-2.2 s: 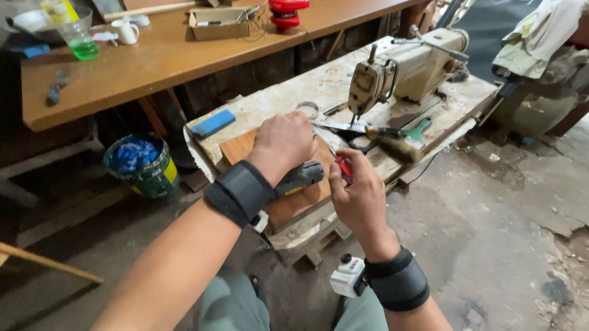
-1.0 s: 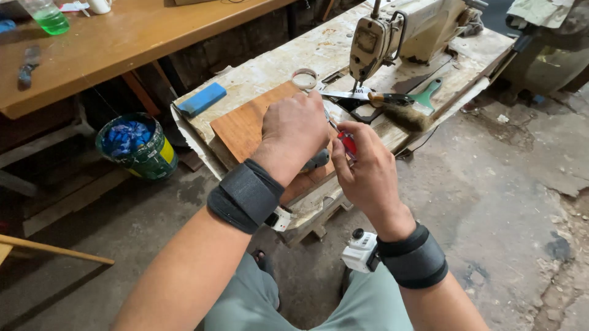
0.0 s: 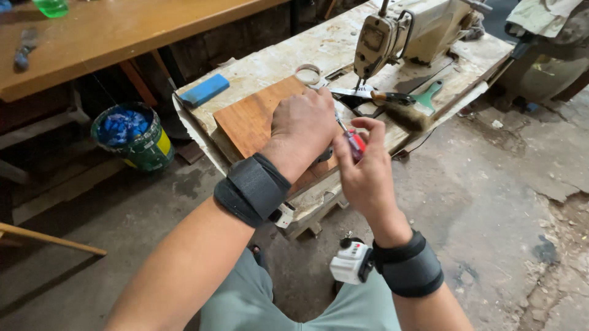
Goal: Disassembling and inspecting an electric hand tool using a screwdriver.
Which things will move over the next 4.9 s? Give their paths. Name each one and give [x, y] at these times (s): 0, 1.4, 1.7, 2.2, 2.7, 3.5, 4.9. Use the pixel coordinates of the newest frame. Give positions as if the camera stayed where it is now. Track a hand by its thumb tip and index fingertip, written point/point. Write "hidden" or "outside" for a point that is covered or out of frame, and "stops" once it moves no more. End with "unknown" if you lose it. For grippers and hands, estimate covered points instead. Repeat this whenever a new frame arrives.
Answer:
left hand: [325, 114]/[316, 101] [326, 118]/[318, 101] [331, 120]/[320, 103] [323, 117]/[319, 104] [327, 116]/[319, 102] [323, 113]/[317, 100] [323, 127]/[317, 105]
right hand: [345, 134]/[355, 125] [344, 141]/[349, 126] [344, 133]/[352, 131] [346, 142]/[348, 124] [341, 135]/[349, 122] [349, 139]/[344, 112] [337, 141]/[344, 127]

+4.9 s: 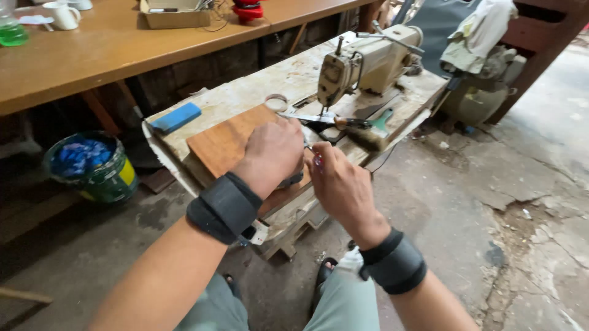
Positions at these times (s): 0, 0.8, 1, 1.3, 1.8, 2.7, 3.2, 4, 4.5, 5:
dark grey cordless drill: [289, 177] [292, 175] [294, 171] [298, 177] [296, 178] [295, 175] [295, 177] [302, 171] [304, 159] [306, 157]
red-handled screwdriver: [318, 159] [312, 161] [323, 161] [325, 163] [319, 163] [312, 154] [320, 164] [330, 162] [326, 167] [331, 169]
left hand: [295, 152]/[289, 133] [295, 142]/[286, 130] [297, 144]/[288, 131] [300, 144]/[289, 130] [298, 145]/[289, 130] [299, 152]/[290, 132] [298, 139]/[291, 128] [303, 151]/[293, 133] stops
right hand: [308, 163]/[313, 151] [307, 163]/[312, 154] [310, 158]/[315, 152] [317, 160]/[329, 154] [309, 166]/[311, 151] [308, 162]/[312, 155] [312, 166]/[325, 151] [329, 170]/[317, 150] [317, 167]/[324, 152] [322, 160]/[326, 157]

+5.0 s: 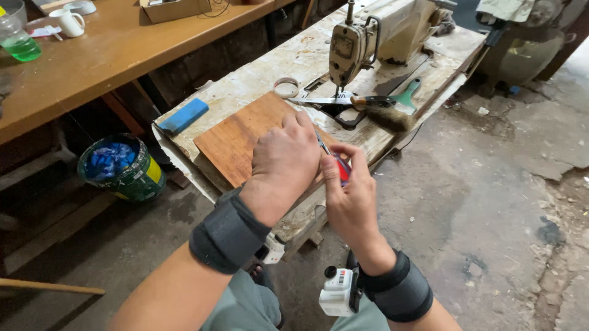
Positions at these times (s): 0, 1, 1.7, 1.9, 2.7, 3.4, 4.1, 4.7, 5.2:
dark grey cordless drill: [311, 152] [315, 163] [319, 166] [319, 165] [326, 173] [327, 173] [327, 174] [320, 160] [299, 152]
red-handled screwdriver: [339, 165] [347, 186] [345, 190] [356, 187] [344, 196] [352, 192] [356, 194] [351, 187] [349, 160]
left hand: [311, 143]/[297, 129] [320, 156]/[313, 141] [318, 158]/[312, 149] [321, 158]/[315, 147] [327, 164]/[321, 155] [334, 171]/[323, 155] [336, 179]/[327, 151] [332, 165]/[322, 137] [318, 129]/[303, 109]
right hand: [326, 157]/[333, 152] [333, 184]/[345, 163] [343, 193]/[341, 184] [351, 185]/[359, 176] [356, 195]/[342, 193] [345, 194]/[357, 178] [344, 192]/[350, 179] [347, 193]/[349, 183] [340, 157]/[348, 144]

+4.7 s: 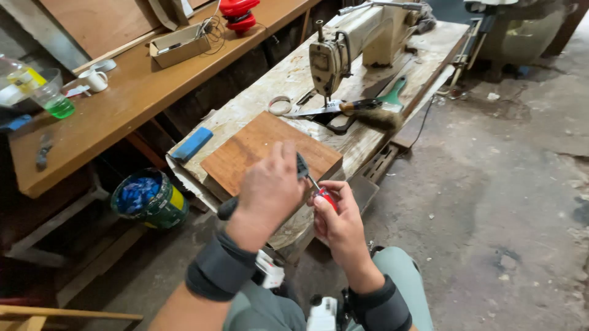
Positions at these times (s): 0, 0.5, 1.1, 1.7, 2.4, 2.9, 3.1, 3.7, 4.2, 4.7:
dark grey cordless drill: [291, 173] [275, 167] [273, 169] [269, 171] [269, 172] [268, 174] [266, 176] [265, 177] [240, 179] [281, 166]
red-handled screwdriver: [323, 195] [314, 170] [297, 151] [275, 148] [299, 148] [269, 151] [272, 153] [283, 159] [301, 175] [313, 195]
left hand: [304, 176]/[289, 152] [288, 145]/[273, 128] [284, 141]/[268, 128] [277, 140]/[265, 127] [273, 139]/[266, 127] [269, 142]/[266, 129] [270, 145]/[264, 131] [272, 144]/[262, 129] [277, 154]/[268, 140] [294, 177]/[285, 152]
right hand: [318, 201]/[321, 191] [304, 169]/[312, 155] [285, 152]/[292, 136] [277, 154]/[275, 138] [287, 141]/[294, 138] [273, 159]/[270, 147] [280, 159]/[274, 152] [269, 153]/[278, 143] [289, 172]/[296, 158] [300, 194]/[307, 179]

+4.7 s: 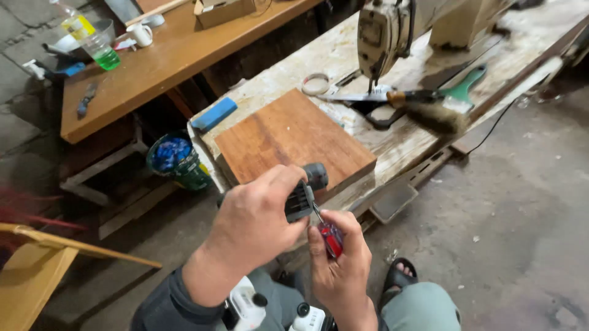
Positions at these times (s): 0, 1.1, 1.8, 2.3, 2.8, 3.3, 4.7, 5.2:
dark grey cordless drill: [293, 194] [301, 199] [303, 206] [289, 206] [287, 205] [287, 205] [299, 205] [303, 203]
red-handled screwdriver: [329, 234] [339, 231] [335, 248] [323, 239] [321, 228] [327, 238] [335, 237] [335, 239]
left hand: [308, 211]/[301, 177] [322, 215]/[311, 183] [315, 226]/[316, 197] [312, 226]/[309, 194] [311, 225]/[307, 195] [310, 229]/[307, 194] [317, 224]/[311, 192] [322, 221]/[313, 185]
right hand: [312, 230]/[325, 213] [328, 234]/[343, 219] [319, 239]/[333, 228] [333, 238]/[320, 226] [316, 235]/[323, 228] [316, 236]/[335, 225] [322, 236]/[337, 217] [326, 235]/[335, 217]

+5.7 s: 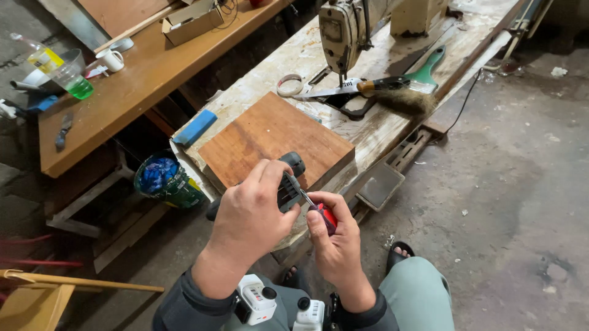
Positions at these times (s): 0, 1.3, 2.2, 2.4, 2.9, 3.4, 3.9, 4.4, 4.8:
right hand: [310, 213]/[310, 199] [311, 223]/[308, 206] [308, 218]/[318, 203] [317, 214]/[316, 202] [331, 210]/[306, 210] [313, 217]/[321, 203] [332, 205]/[313, 204] [317, 212]/[319, 195] [302, 217]/[310, 200]

